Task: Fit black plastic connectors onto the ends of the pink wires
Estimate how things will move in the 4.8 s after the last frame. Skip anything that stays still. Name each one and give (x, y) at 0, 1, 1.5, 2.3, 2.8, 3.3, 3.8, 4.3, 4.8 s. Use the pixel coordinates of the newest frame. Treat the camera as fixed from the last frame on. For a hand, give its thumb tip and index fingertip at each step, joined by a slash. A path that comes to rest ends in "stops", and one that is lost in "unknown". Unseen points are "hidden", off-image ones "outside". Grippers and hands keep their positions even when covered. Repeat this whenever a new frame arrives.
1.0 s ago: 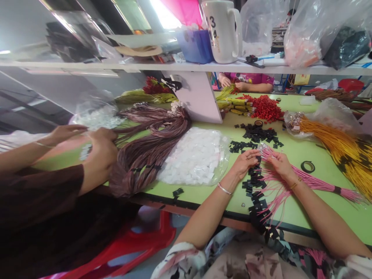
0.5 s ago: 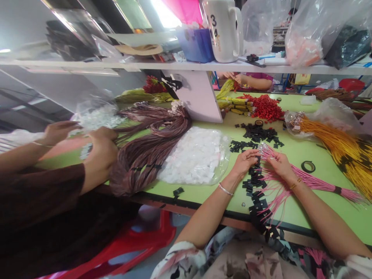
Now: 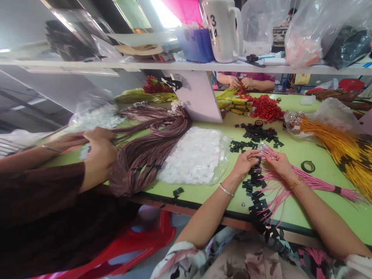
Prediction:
black plastic connector: hidden hidden (250, 156) (259, 159) (259, 160) (260, 162) hidden hidden hidden
black plastic connector: hidden hidden hidden hidden hidden hidden (245, 150) (249, 155) (260, 158)
left hand: (178, 163)/(178, 154) (173, 164)/(171, 167) (172, 163)/(173, 159) (178, 161)/(176, 159) (177, 163)/(176, 154) (178, 166)/(178, 157) (162, 157)/(166, 152) (167, 158)/(168, 154) (178, 163)/(178, 156)

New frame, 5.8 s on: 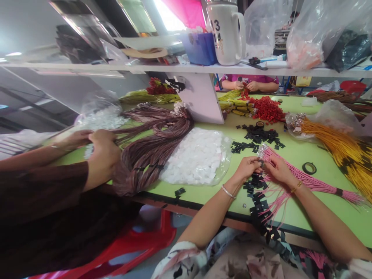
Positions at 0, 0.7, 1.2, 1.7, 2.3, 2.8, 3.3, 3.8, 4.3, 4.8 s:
bundle of pink wires: (296, 176) (299, 177) (301, 178) (298, 177) (296, 176) (291, 168) (297, 169) (303, 171) (301, 172) (299, 173)
black plastic connector: hidden (241, 149) (244, 154) (261, 159) (261, 160) hidden hidden hidden hidden hidden
black plastic connector: hidden hidden hidden hidden hidden (242, 140) (253, 143) (263, 155) (264, 159) hidden
left hand: (182, 165)/(180, 166) (158, 155)/(160, 156) (158, 159)/(162, 158) (177, 162)/(176, 155) (179, 165)/(178, 161) (164, 154)/(165, 151) (165, 152)/(168, 153) (175, 162)/(176, 160) (177, 164)/(176, 165) (163, 152)/(162, 145)

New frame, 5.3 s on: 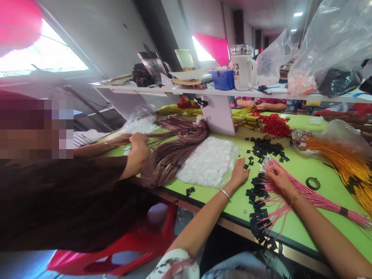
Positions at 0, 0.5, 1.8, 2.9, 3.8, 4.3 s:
bundle of pink wires: (297, 189) (300, 191) (310, 194) (302, 195) stops
black plastic connector: (246, 167) (247, 171) (271, 177) hidden hidden hidden
left hand: (167, 171)/(165, 160) (167, 173)/(167, 171) (181, 176)/(181, 173) (177, 168)/(176, 166) (178, 172)/(178, 168) (177, 171)/(178, 169)

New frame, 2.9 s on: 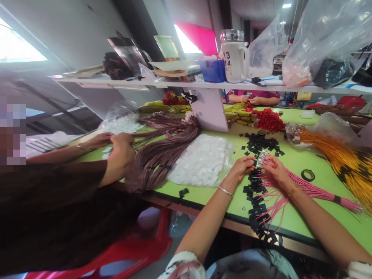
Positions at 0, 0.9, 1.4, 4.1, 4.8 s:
left hand: (173, 164)/(172, 161) (175, 167)/(175, 164) (174, 167)/(175, 164) (176, 170)/(178, 165) (166, 158)/(169, 155)
right hand: (181, 165)/(184, 165) (178, 168)/(182, 169) (178, 168)/(181, 170) (179, 167)/(183, 173) (180, 168)/(183, 169)

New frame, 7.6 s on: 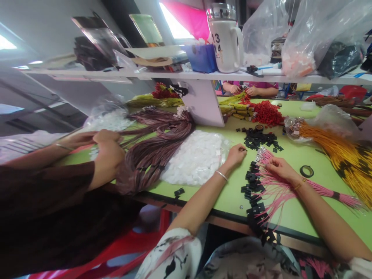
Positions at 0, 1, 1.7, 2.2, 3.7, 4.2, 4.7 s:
black plastic connector: (245, 150) (263, 161) (263, 163) (260, 164) hidden hidden hidden
left hand: (165, 154)/(166, 152) (180, 162)/(178, 159) (182, 166)/(180, 162) (181, 167)/(178, 164) (174, 160)/(175, 157) (175, 161)/(174, 160) (177, 167)/(175, 161)

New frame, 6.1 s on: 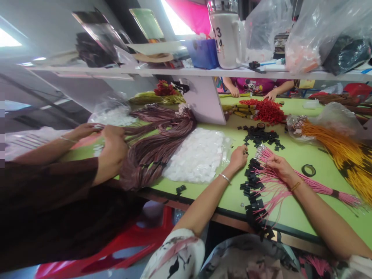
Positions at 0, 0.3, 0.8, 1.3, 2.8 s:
black plastic connector: (245, 150) (257, 156) (259, 163) (258, 163) (250, 161)
left hand: (164, 157)/(166, 155) (175, 157)/(173, 155) (177, 166)/(175, 159) (175, 167)/(174, 159) (179, 187)/(179, 184)

